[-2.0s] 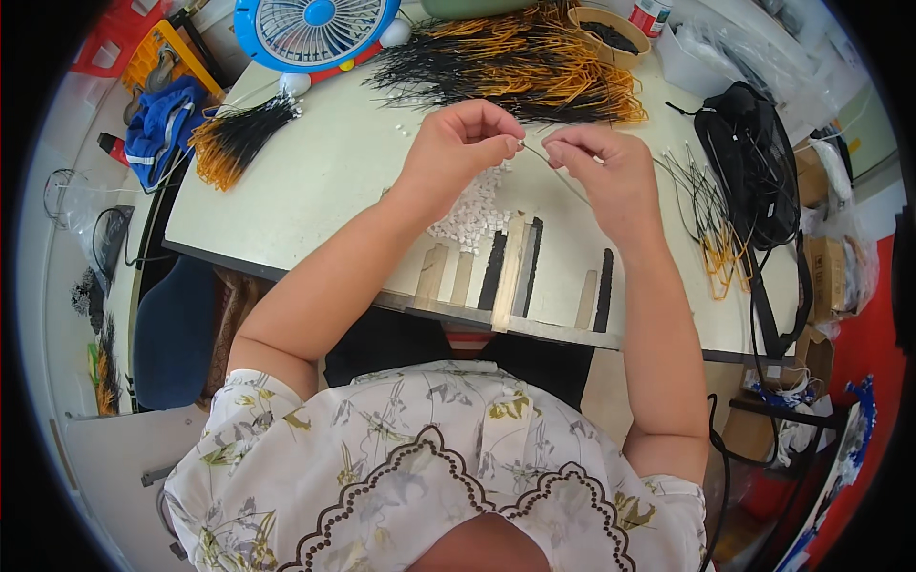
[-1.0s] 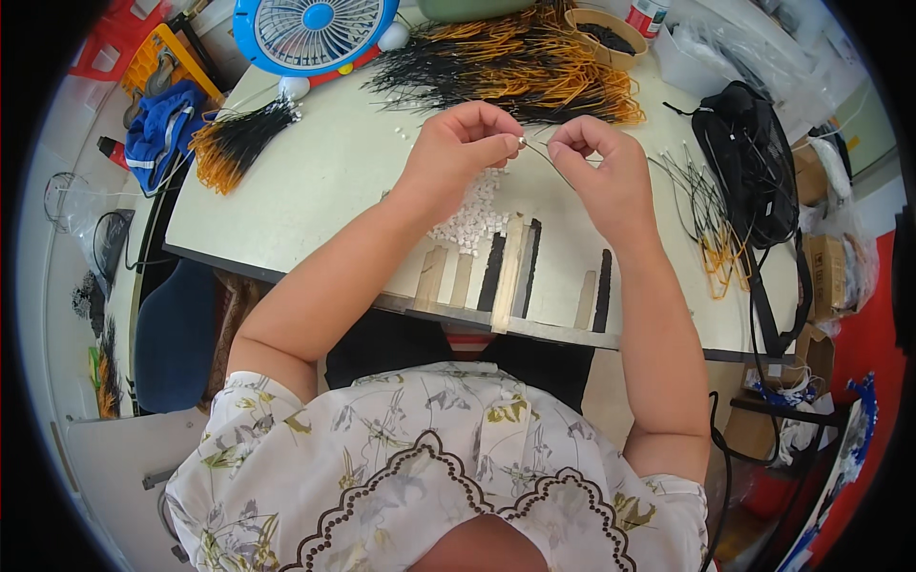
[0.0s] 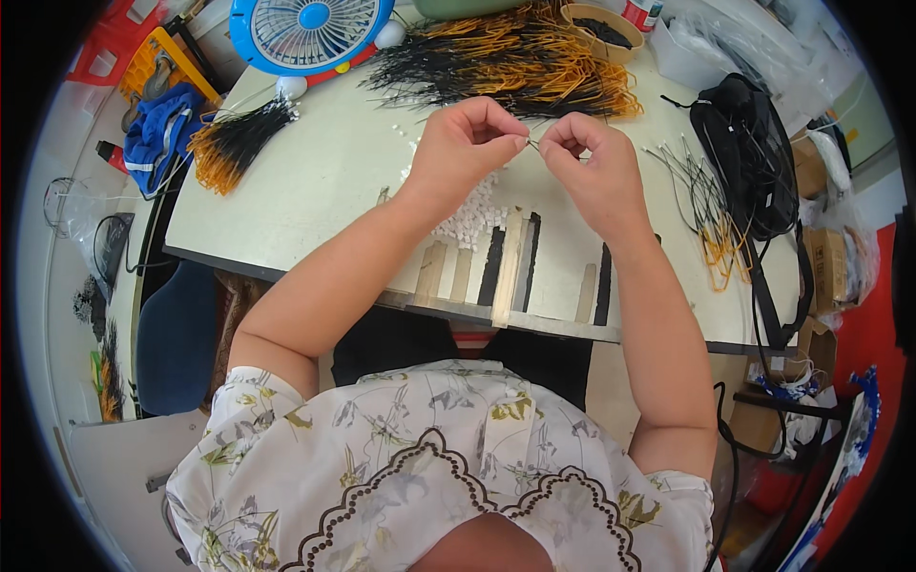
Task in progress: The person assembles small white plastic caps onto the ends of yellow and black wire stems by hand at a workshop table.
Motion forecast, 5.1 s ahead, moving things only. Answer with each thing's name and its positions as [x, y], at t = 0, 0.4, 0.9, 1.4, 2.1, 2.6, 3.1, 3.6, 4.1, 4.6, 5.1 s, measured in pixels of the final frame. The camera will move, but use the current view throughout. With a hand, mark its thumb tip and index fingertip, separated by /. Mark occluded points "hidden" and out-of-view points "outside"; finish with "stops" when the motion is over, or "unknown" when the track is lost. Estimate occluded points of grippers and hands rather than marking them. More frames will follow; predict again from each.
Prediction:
yellow and black wire stem: [538, 146] [536, 147] [531, 145] [570, 179] [759, 167] hidden hidden hidden hidden hidden hidden
yellow and black wire stem: hidden hidden hidden hidden hidden [613, 64] [647, 102] [539, 134] stops
small white plastic cap: [527, 140] [526, 140] [489, 118] [456, 101] [735, 131] hidden hidden hidden hidden hidden hidden
left hand: [521, 142]/[520, 132] [518, 141]/[518, 130] [516, 140]/[515, 131] [447, 96]/[441, 88] [545, 38]/[537, 38] [579, 66]/[578, 62] [556, 92]/[557, 89] [528, 149]/[525, 149] [504, 144]/[503, 135] [517, 143]/[513, 134] [502, 167]/[505, 161]
right hand: [544, 147]/[549, 150] [540, 147]/[544, 150] [537, 144]/[541, 145] [588, 149]/[590, 146] [740, 196]/[747, 205] [619, 68]/[618, 66] [680, 105]/[675, 101] [544, 145]/[536, 141] [544, 149]/[546, 145] [543, 146]/[544, 144] [550, 150]/[552, 150]

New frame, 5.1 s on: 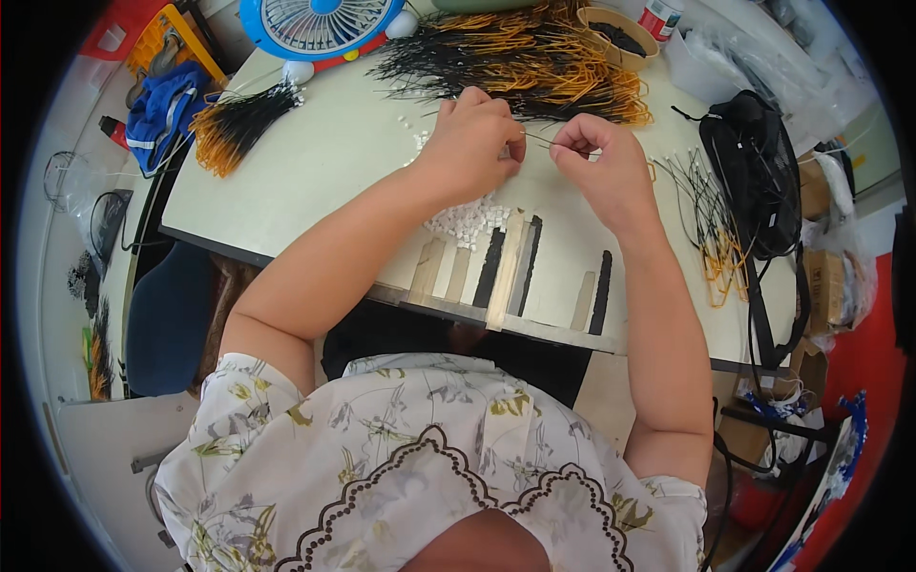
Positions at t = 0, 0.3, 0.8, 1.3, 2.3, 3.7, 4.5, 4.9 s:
yellow and black wire stem: [544, 140] [551, 134] [557, 133] [552, 141] [559, 140] [557, 158] [548, 135] [546, 143]
left hand: [506, 166]/[510, 161] [519, 147]/[519, 141] [521, 127]/[528, 123] [523, 131]/[532, 125] [528, 135]/[532, 130] [533, 150]/[551, 130] [524, 129]/[529, 118] [526, 133]/[533, 127]
right hand: [557, 153]/[559, 153] [560, 148]/[563, 147] [555, 140]/[561, 139] [557, 148]/[566, 147] [557, 146]/[564, 148] [555, 150]/[561, 156] [560, 137]/[563, 133] [554, 145]/[556, 148]

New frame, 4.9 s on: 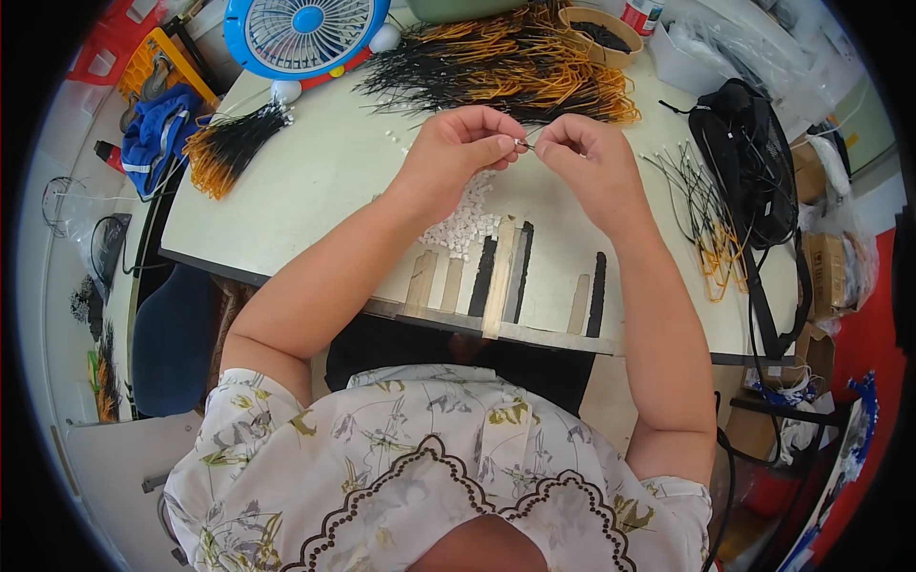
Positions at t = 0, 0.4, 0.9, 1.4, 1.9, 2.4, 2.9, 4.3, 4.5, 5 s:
yellow and black wire stem: [532, 147] [534, 150] [535, 152] [535, 147] [534, 150] [532, 149] [533, 149] [637, 187] [732, 171] hidden
left hand: [511, 139]/[518, 132] [514, 143]/[521, 134] [518, 142]/[522, 133] [517, 141]/[520, 132] [519, 150]/[520, 141] [518, 148]/[519, 141] [518, 150]/[521, 141] [507, 105]/[507, 95] [518, 81]/[520, 74] [549, 103]/[550, 98]
right hand: [540, 149]/[543, 152] [541, 149]/[542, 154] [538, 148]/[540, 156] [537, 147]/[543, 153] [537, 149]/[538, 152] [535, 148]/[538, 152] [536, 148]/[540, 153] [643, 169]/[651, 168] [714, 201]/[721, 201] [574, 96]/[574, 93]

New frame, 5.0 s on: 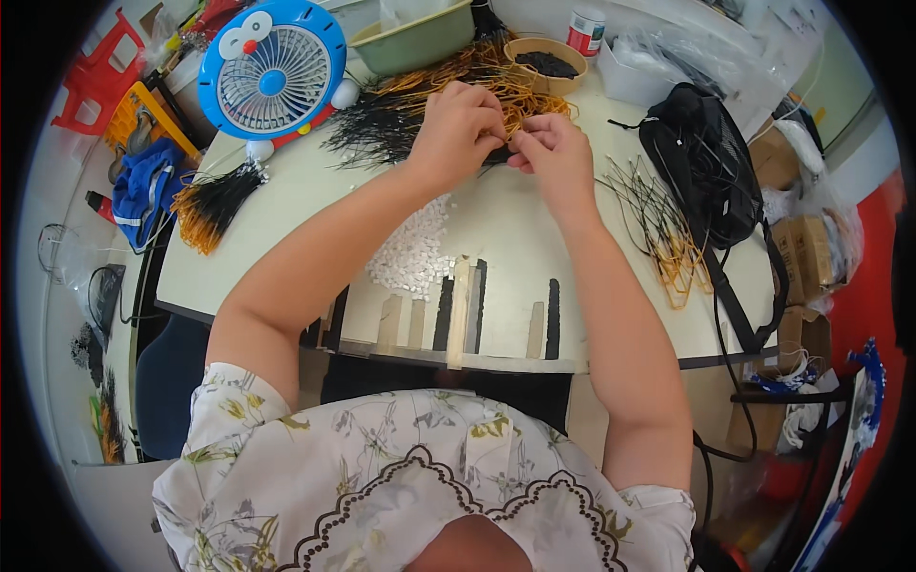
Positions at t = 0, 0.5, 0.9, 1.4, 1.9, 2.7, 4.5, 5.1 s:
yellow and black wire stem: [511, 139] [537, 130] [556, 132] [697, 147] [623, 156] [495, 160] [477, 190] [476, 192]
left hand: [495, 142]/[495, 137] [474, 147]/[478, 115] [472, 137]/[481, 107] [447, 123]/[455, 109] [452, 171]/[466, 152] [467, 182]/[470, 189] [449, 182]/[459, 177] [458, 187]/[461, 179]
right hand: [518, 132]/[519, 128] [561, 121]/[559, 115] [574, 131]/[572, 124] [719, 139]/[718, 135] [647, 132]/[644, 122] [482, 186]/[483, 178] [485, 194]/[490, 199] [481, 193]/[488, 199]

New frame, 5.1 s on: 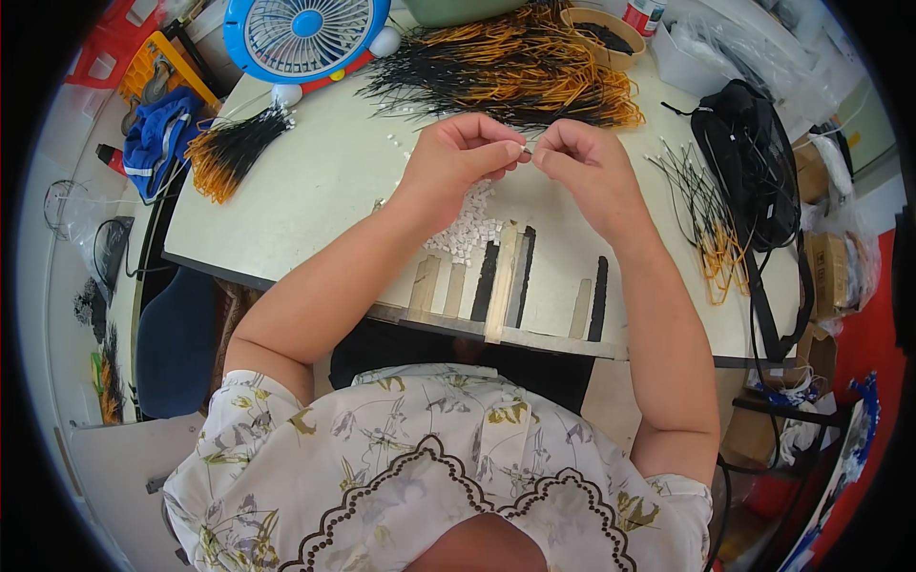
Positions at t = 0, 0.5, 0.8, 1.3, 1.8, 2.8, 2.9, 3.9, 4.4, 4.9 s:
yellow and black wire stem: [531, 154] [580, 203] [621, 177] [566, 222] [571, 226] [553, 263] [553, 263] [619, 174] [766, 205] hidden
small white plastic cap: [522, 149] [508, 174] [511, 178] [507, 188] [497, 148] [504, 149] [504, 149] hidden hidden hidden
left hand: [513, 147]/[516, 139] [504, 176]/[507, 165] [506, 178]/[508, 173] [500, 186]/[504, 180] [489, 141]/[490, 138] [499, 144]/[497, 138] [498, 144]/[497, 138] [481, 104]/[481, 99] [573, 71]/[570, 70] [584, 101]/[582, 94]
right hand: [536, 157]/[543, 164] [575, 141]/[577, 131] [522, 162]/[521, 152] [531, 152]/[531, 152] [532, 156]/[536, 156] [520, 162]/[529, 166] [519, 161]/[528, 165] [659, 146]/[657, 137] [751, 221]/[754, 222] [610, 81]/[610, 72]

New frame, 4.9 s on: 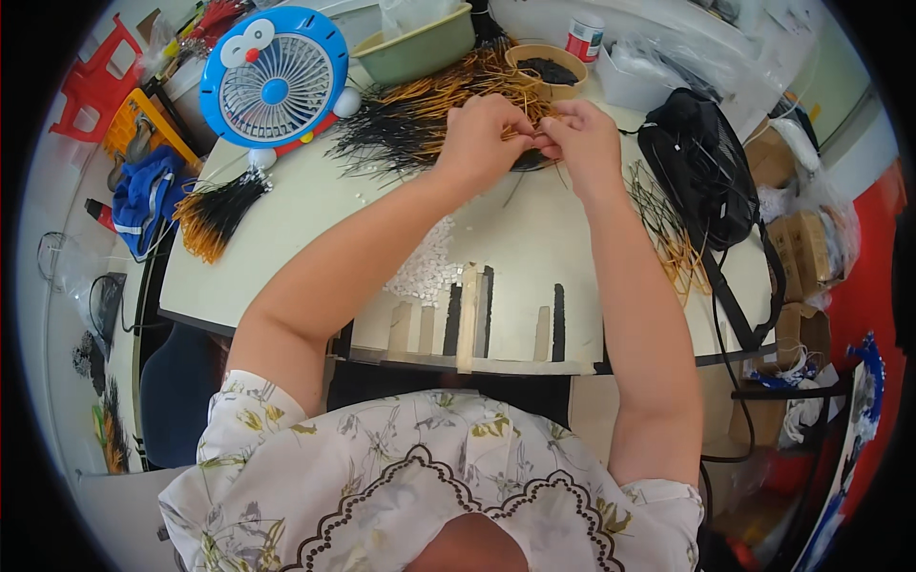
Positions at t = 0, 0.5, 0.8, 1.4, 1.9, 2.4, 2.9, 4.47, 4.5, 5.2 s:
yellow and black wire stem: [540, 132] [570, 241] [579, 201] [575, 197] [583, 193] [566, 194] [563, 198] [568, 200] [568, 200] [544, 250]
small white plastic cap: hidden hidden hidden hidden hidden [472, 217] [474, 222] [492, 233] [491, 232] [497, 238]
left hand: [526, 141]/[523, 134] [460, 224]/[458, 226] [470, 232]/[470, 228] [466, 204]/[465, 200] [480, 205]/[480, 199] [469, 217]/[476, 203] [471, 222]/[479, 210] [485, 230]/[488, 225] [484, 231]/[487, 225] [490, 236]/[492, 231]
right hand: [548, 117]/[549, 107] [614, 207]/[618, 191] [497, 233]/[498, 221] [505, 230]/[509, 226] [510, 228]/[512, 226] [507, 230]/[509, 229] [501, 234]/[504, 234] [502, 236]/[502, 237] [502, 237]/[503, 237] [498, 155]/[501, 148]

